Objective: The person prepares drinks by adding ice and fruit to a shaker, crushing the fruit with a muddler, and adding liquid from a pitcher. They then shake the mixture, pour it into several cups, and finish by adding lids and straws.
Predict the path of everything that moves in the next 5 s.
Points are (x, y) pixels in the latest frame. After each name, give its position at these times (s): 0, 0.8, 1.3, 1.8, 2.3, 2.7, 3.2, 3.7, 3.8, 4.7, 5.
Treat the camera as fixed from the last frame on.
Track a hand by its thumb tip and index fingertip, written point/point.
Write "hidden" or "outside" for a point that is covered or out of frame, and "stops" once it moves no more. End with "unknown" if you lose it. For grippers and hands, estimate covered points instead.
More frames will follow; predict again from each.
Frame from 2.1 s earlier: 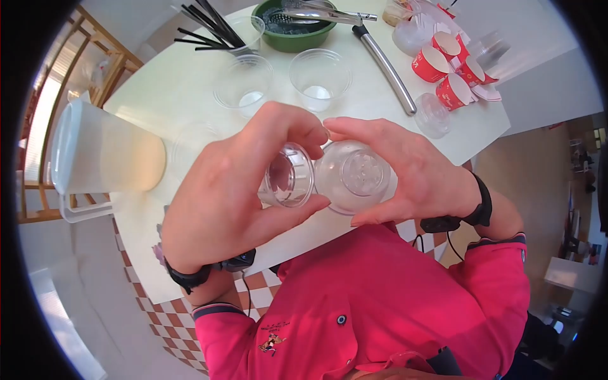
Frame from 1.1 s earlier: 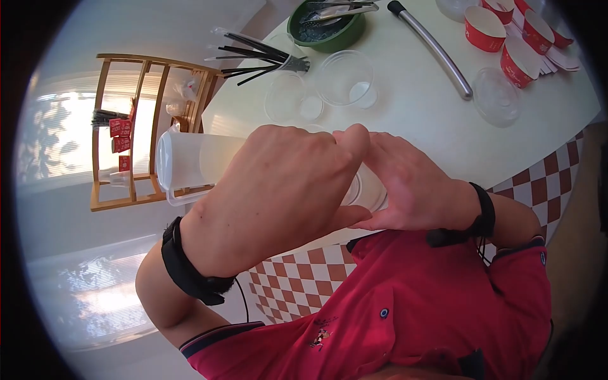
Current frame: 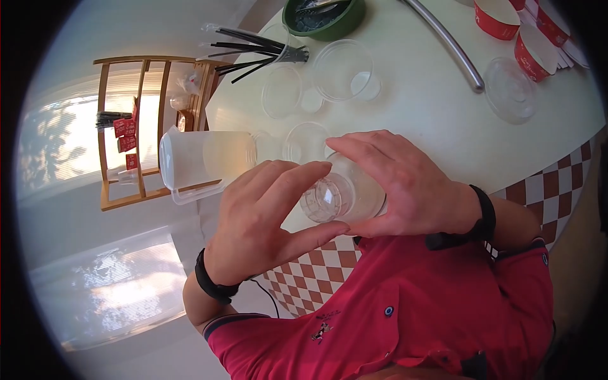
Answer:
clear plastic shaker: (355, 190) (358, 194) (368, 185) (363, 193) (308, 215) (354, 184) (383, 173) (485, 172) (503, 178) (369, 206) (323, 224)
clear shaker cap: (323, 199) (326, 201) (329, 202) (329, 201) (311, 204) (373, 179) (413, 165) (568, 204) (580, 213) (407, 189) (335, 205)
gray and pink cloth: (256, 212) (256, 212) (256, 212) (256, 212) (256, 212) (264, 206) (302, 203) (403, 172) (437, 151) (263, 184) (261, 191)
left hand: (325, 226)/(329, 166) (343, 219)/(345, 166) (351, 203)/(354, 175) (359, 201)/(355, 177) (333, 233)/(280, 191) (267, 219)/(245, 209) (311, 234)/(290, 213) (403, 227)/(396, 184) (438, 211)/(434, 163) (259, 208)/(250, 199) (330, 264)/(287, 200)
right hand: (354, 221)/(335, 144) (352, 222)/(336, 144) (416, 196)/(417, 109) (457, 177)/(459, 152) (353, 244)/(349, 135) (351, 232)/(367, 120) (368, 216)/(386, 113) (448, 219)/(525, 113) (467, 220)/(548, 122) (367, 255)/(366, 141) (334, 272)/(310, 166)

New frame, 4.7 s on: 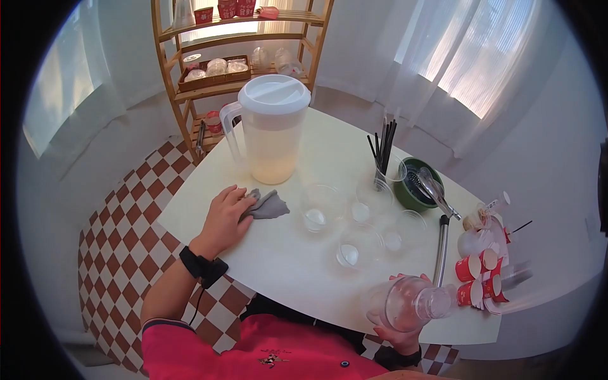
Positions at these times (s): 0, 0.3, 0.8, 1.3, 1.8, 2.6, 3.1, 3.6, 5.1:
clear plastic shaker: (399, 303) (377, 295) (358, 300) (364, 307) (267, 298) (344, 297) (435, 331) (426, 317) (418, 296)
clear shaker cap: (441, 302) (417, 291) (393, 307) (405, 321) (257, 289) (341, 287) (477, 340) (466, 323) (453, 289)
left hand: (248, 218)/(255, 205) (341, 325)/(357, 262) (342, 330)/(359, 268) (340, 329)/(356, 271) (308, 304)/(297, 254) (335, 314)/(331, 266) (405, 346)/(433, 300) (400, 339)/(425, 292) (401, 328)/(416, 279)
right hand: (371, 331)/(422, 275) (356, 331)/(396, 261) (349, 340)/(381, 264) (350, 339)/(418, 273) (286, 316)/(309, 280) (354, 297)/(387, 263) (456, 358)/(500, 323) (449, 341)/(486, 303) (448, 301)/(471, 272)

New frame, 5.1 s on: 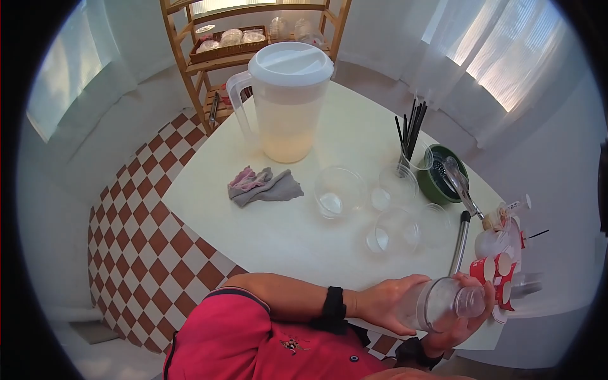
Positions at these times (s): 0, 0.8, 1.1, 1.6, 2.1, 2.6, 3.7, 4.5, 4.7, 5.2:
clear plastic shaker: (433, 305) (435, 324) (436, 320) (434, 308) (432, 294) (435, 319) (435, 305) (477, 246) (466, 240) (464, 244)
clear shaker cap: (470, 302) (465, 335) (465, 332) (466, 307) (464, 289) (464, 333) (465, 309) (508, 238) (494, 231) (492, 237)
left hand: (409, 334)/(433, 284) (408, 338)/(436, 290) (407, 332)/(435, 286) (405, 331)/(429, 286) (405, 323)/(427, 279) (409, 326)/(434, 280) (409, 325)/(430, 276) (401, 318)/(418, 299) (398, 319)/(412, 304) (395, 320)/(411, 306)
right hand: (464, 318)/(492, 287) (448, 351)/(487, 307) (453, 343)/(489, 299) (458, 316)/(477, 283) (457, 314)/(467, 280) (452, 341)/(473, 299) (433, 330)/(478, 289) (465, 251)/(495, 238) (452, 247)/(482, 233) (440, 282)/(465, 271)

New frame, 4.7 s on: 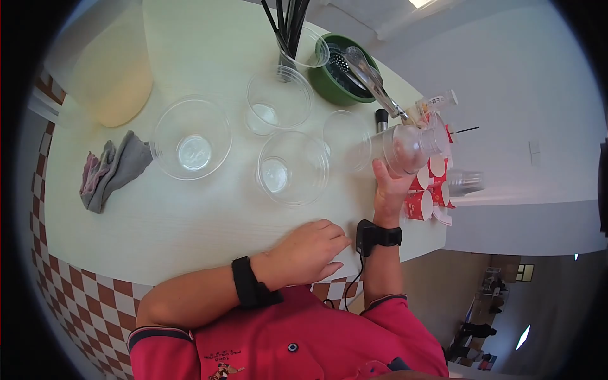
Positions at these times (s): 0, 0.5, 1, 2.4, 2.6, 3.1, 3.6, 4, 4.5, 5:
clear plastic cup: (192, 141) (192, 141) (192, 141) (192, 141) (192, 141) (192, 141) (193, 138) (187, 151) (227, 213) (227, 211)
red paper cup sleeve: (419, 204) (419, 204) (419, 204) (437, 217) (398, 235) (259, 267) (232, 239) (234, 220) (235, 213) (225, 211)
left hand: (336, 266)/(346, 243) (333, 267)/(346, 246) (336, 265)/(348, 248) (337, 265)/(352, 250) (336, 267)/(346, 256) (196, 243)/(186, 222) (205, 175)/(168, 106) (205, 186)/(149, 103) (241, 253)/(190, 153) (239, 251)/(179, 154)
right hand: (377, 161)/(412, 139) (373, 208)/(400, 187) (345, 221)/(347, 212) (435, 238)/(436, 234) (409, 261)/(411, 255) (289, 289)/(293, 287) (260, 266)/(262, 267) (259, 249)/(260, 248) stops

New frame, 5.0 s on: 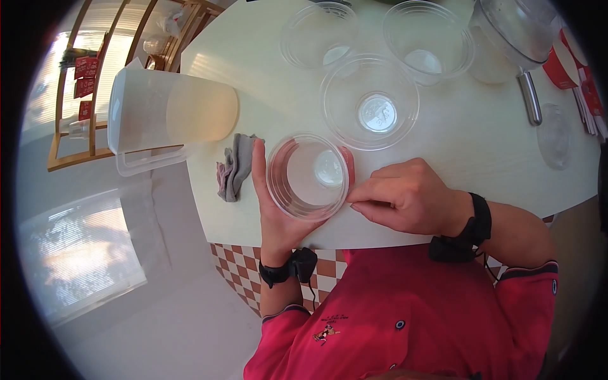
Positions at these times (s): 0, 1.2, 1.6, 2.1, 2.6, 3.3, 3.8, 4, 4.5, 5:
clear plastic cup: (311, 175) (261, 120) (256, 116) stops
clear plastic cup: (371, 104) (371, 104) (371, 104) (371, 104) (340, 110) (354, 160) (297, 160) (305, 159) stops
red paper cup sleeve: (326, 171) (279, 121) (276, 114) stops
red paper cup sleeve: (561, 66) (561, 66) (561, 66) (577, 77) (424, 164) (357, 152) (323, 152) (329, 158) stops
left hand: (343, 210)/(261, 140) (285, 138)/(238, 113) (260, 172)/(245, 154) (347, 182)/(324, 144) (342, 161)/(332, 148) (346, 204)/(343, 184) (305, 193)/(299, 176) (296, 203)/(288, 182) (260, 224)/(253, 220) (260, 226)/(249, 224)
right hand: (363, 206)/(358, 203) (367, 219)/(367, 215) (564, 116)/(567, 97) (583, 107)/(584, 101) (450, 193)/(444, 185) (416, 154)/(416, 152) (422, 158)/(424, 157) (478, 145)/(483, 139) unknown

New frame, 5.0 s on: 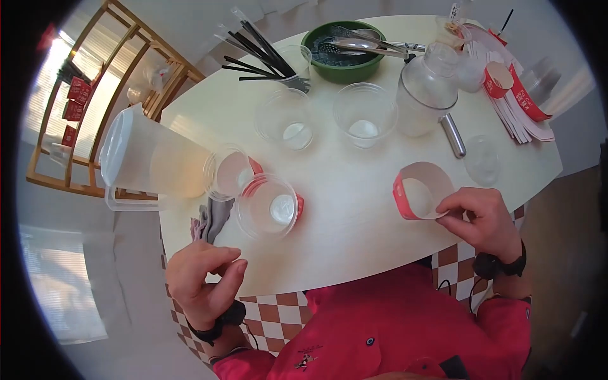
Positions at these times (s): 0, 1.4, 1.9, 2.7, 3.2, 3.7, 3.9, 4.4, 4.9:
clear plastic cup: (287, 120) (300, 142) (303, 122) (296, 108) stops
clear plastic cup: (365, 115) (365, 115) (365, 115) (365, 115) (366, 113) (341, 106) (344, 133) (354, 153) (352, 153)
red paper cup sleeve: (423, 192) (320, 159) (315, 137) (305, 121) stops
red paper cup sleeve: (498, 80) (498, 80) (498, 80) (501, 81) (503, 133) (362, 165) (364, 166) (363, 164) (358, 164)
left hand: (240, 256)/(233, 250) (294, 170)/(286, 166) (300, 151)/(294, 144) (303, 172)/(301, 154) (353, 146)/(350, 133) (328, 151)/(326, 146) (338, 177)/(332, 178) (304, 195)/(305, 154) (247, 224)/(209, 161)
right hand: (448, 213)/(447, 205) (343, 191)/(336, 177) (343, 198)/(340, 195) (499, 103)/(503, 90) (513, 156)/(512, 150) (385, 191)/(383, 184) (394, 179)/(395, 178) (394, 169)/(394, 162) (373, 191)/(376, 140)

